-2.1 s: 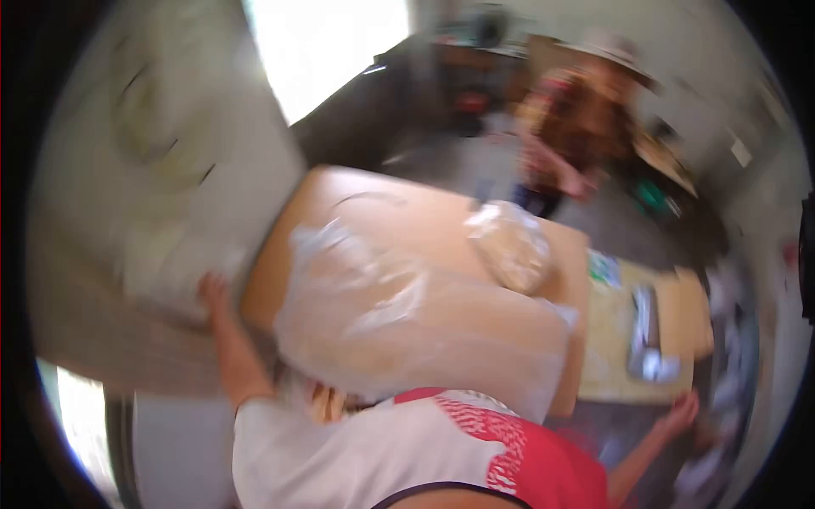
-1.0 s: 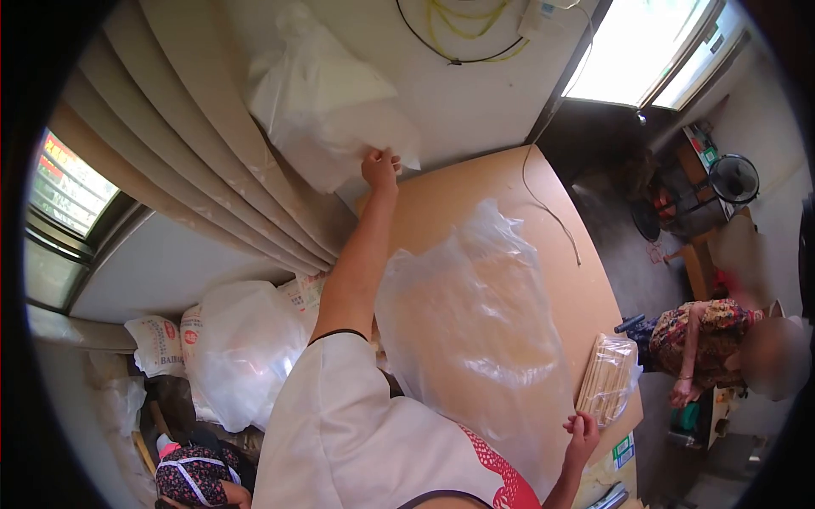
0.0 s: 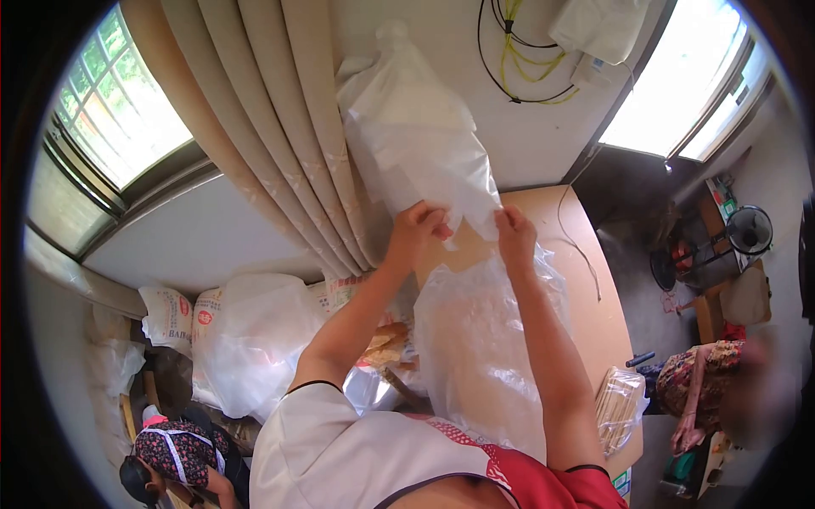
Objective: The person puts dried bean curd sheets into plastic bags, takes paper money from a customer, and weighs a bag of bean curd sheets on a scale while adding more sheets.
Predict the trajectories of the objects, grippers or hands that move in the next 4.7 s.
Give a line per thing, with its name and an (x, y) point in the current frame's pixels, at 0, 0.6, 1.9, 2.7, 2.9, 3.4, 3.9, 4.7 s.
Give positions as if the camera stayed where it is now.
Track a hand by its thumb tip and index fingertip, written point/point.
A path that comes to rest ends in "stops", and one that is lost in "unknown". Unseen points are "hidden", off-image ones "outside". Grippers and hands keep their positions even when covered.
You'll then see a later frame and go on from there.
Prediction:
clear plastic bag: (420, 146) (503, 277) (528, 449) (538, 504) outside outside outside outside
left hand: (441, 212)/(446, 212) (508, 397)/(520, 392) (527, 401)/(555, 400) (550, 443)/(564, 446) (554, 462)/(567, 464) outside outside outside
right hand: (497, 212)/(497, 215) (546, 338)/(531, 340) (558, 450)/(565, 449) (554, 507)/(549, 505) outside outside outside outside

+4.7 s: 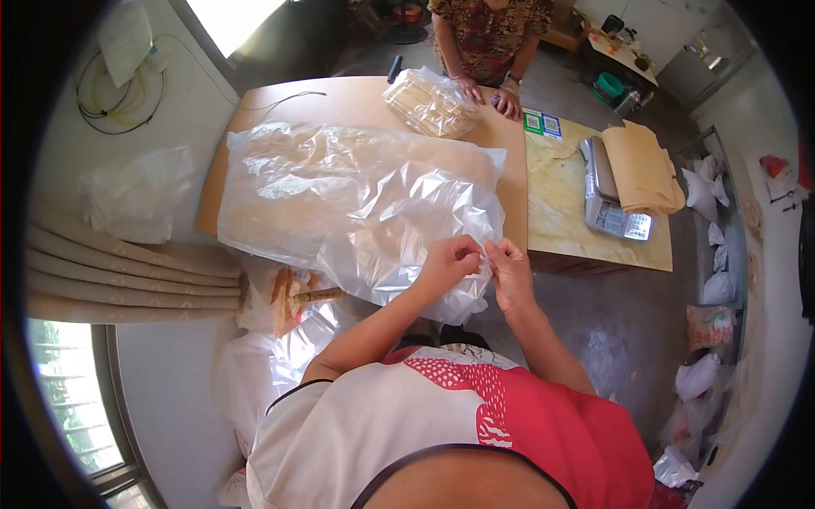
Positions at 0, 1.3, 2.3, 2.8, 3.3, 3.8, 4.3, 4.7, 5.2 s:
clear plastic bag: (414, 242) (656, 275) (712, 180) (690, 174) (663, 170) (690, 189) (681, 192) (672, 182) (673, 175)
left hand: (478, 258)/(478, 257) (629, 271)/(633, 263) (668, 177)/(666, 175) (688, 211)/(680, 215) (664, 227)/(654, 194) (702, 239)/(694, 213) (687, 237)/(678, 220) (686, 218)/(666, 222) (688, 211)/(671, 229)
right hand: (488, 243)/(500, 258) (683, 288)/(682, 287) (748, 192)/(747, 193) (700, 178)/(691, 162) (666, 141)/(661, 129) (687, 166)/(680, 144) (684, 164)/(671, 152) (672, 149)/(657, 144) (676, 150)/(660, 139)

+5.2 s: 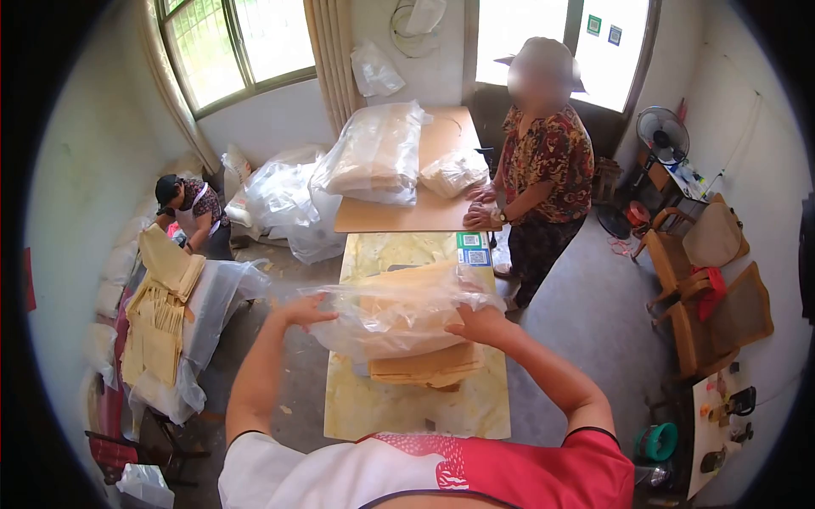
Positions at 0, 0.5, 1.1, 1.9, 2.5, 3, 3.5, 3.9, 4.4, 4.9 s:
clear plastic bag: (397, 316) (408, 295) (412, 291) (414, 292) (414, 298) (418, 305) (414, 265) (422, 274) (429, 304) (428, 311)
folded stack of dried bean curd sheets: (420, 324) (421, 329) (425, 333) (425, 333) (422, 338) (423, 342) (419, 299) (426, 292) (431, 309) (425, 318)
left hand: (338, 318)/(324, 295) (350, 313)/(354, 281) (377, 294)/(377, 289) (379, 294)/(383, 291) (379, 302)/(379, 296) (378, 306)/(385, 308) (375, 282)/(377, 270) (383, 298)/(383, 276) (382, 327)/(377, 300) (383, 344)/(383, 318)
right hand: (447, 331)/(457, 304) (453, 294)/(470, 280) (446, 265)/(454, 269) (451, 261)/(448, 275) (455, 269)/(450, 283) (466, 282)/(458, 290) (451, 250)/(456, 235) (471, 231)/(464, 226) (494, 283)/(489, 276) (487, 260)/(473, 266)

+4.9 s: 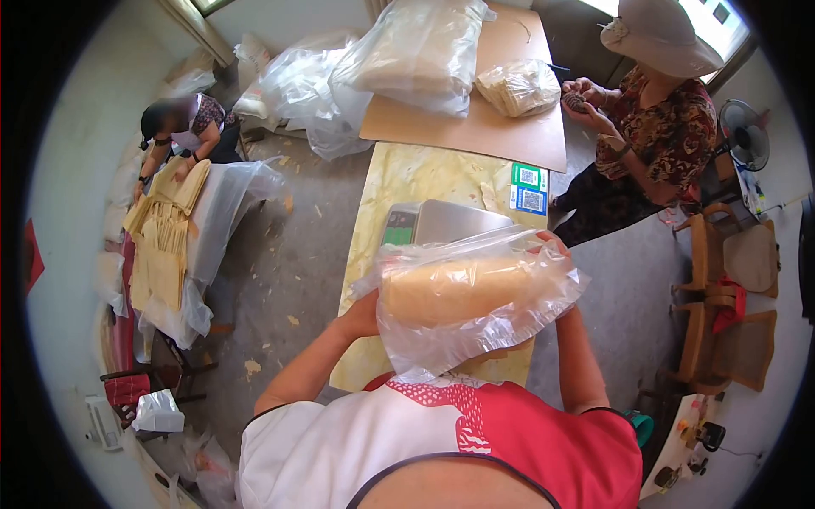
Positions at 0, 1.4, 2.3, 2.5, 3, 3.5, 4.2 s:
clear plastic bag: (471, 295) (468, 237) (460, 235) (466, 246) (465, 269) (453, 286) (455, 251)
folded stack of dried bean curd sheets: (465, 299) (465, 276) (460, 275) (462, 284) (462, 289) (458, 284) (452, 263)
left hand: (407, 329)/(411, 288) (412, 243)/(400, 220) (378, 269)/(376, 267) (381, 285)/(377, 282) (391, 324)/(385, 321) (397, 349)/(396, 347) (389, 331)/(391, 327)
right hand: (561, 249)/(537, 240) (529, 259)/(518, 250) (541, 285)/(543, 270) (551, 287)/(550, 277) (480, 369)/(482, 357) (479, 324)/(456, 314) (467, 291)/(445, 287)

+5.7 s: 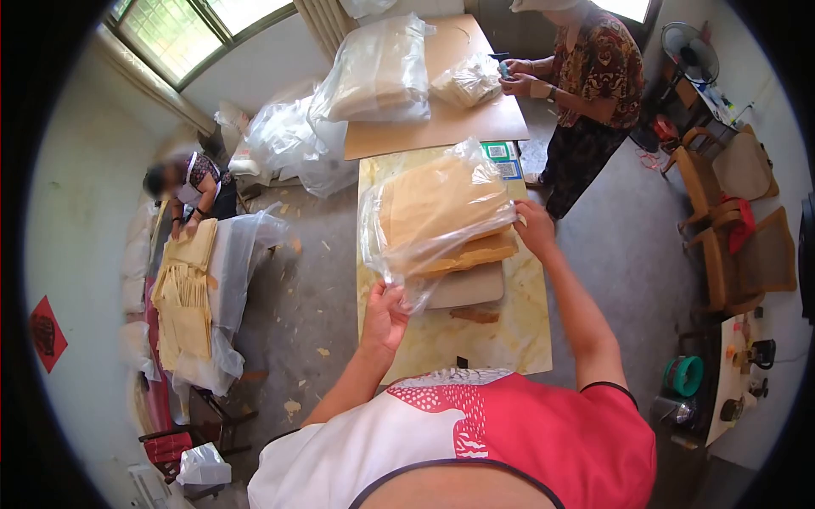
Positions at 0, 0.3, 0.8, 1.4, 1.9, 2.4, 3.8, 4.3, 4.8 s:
clear plastic bag: (437, 214) (451, 226) (449, 236) (423, 285) (307, 389) (314, 404) (355, 381) (367, 375) (359, 380)
folded stack of dried bean curd sheets: (446, 214) (444, 217) (448, 226) (424, 301) (293, 408) (281, 419) (328, 398) (336, 392) (330, 395)
left hand: (401, 290)/(391, 283) (435, 331)/(432, 321) (452, 331)/(457, 341) (277, 276)/(297, 304) (185, 327)/(199, 341) (233, 407)/(245, 399) (374, 364)/(378, 357) (395, 378)/(400, 365) (387, 371)/(394, 354)
right hand: (518, 217)/(516, 205) (538, 238)/(540, 232) (516, 309)/(516, 305) (565, 288)/(546, 266) (568, 354)/(540, 337) (489, 361)/(480, 355) (357, 386)/(347, 382) (353, 383)/(331, 375) (386, 383)/(380, 370)

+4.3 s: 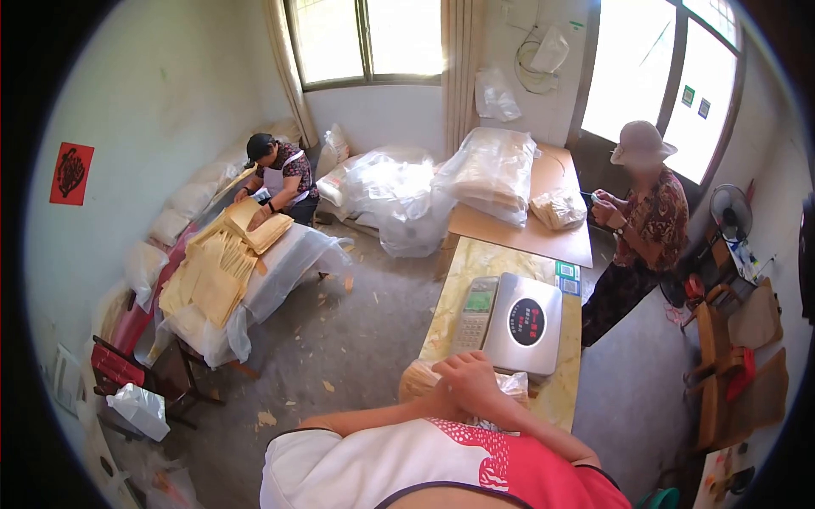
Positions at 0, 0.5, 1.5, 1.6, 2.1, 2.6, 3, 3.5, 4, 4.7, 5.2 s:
clear plastic bag: (458, 386) (453, 386) (426, 382) (422, 383) (433, 386) (443, 386) (440, 384) (433, 382) stops
folded stack of dried bean curd sheets: (439, 384) (437, 383) (412, 382) (409, 384) (420, 389) (425, 387) (426, 387) (417, 386) (424, 385) stops
left hand: (472, 399)/(480, 390) (478, 386)/(488, 374) (476, 398)/(469, 393) (473, 396)/(464, 389) (454, 393)/(446, 394) (480, 393)/(473, 398) (487, 396)/(482, 387) (475, 389)/(470, 380) (478, 400)/(474, 394) (482, 394)/(477, 388) (465, 397)/(458, 396)
right hand: (453, 384)/(440, 369) (488, 387)/(488, 375) (489, 385)/(478, 383) (492, 384)/(478, 383) (503, 384)/(504, 384) (509, 387)/(509, 386) (483, 397)/(490, 398) (485, 391)/(483, 392) (498, 398)/(497, 395) (491, 380)/(487, 381) (486, 388)/(487, 386)

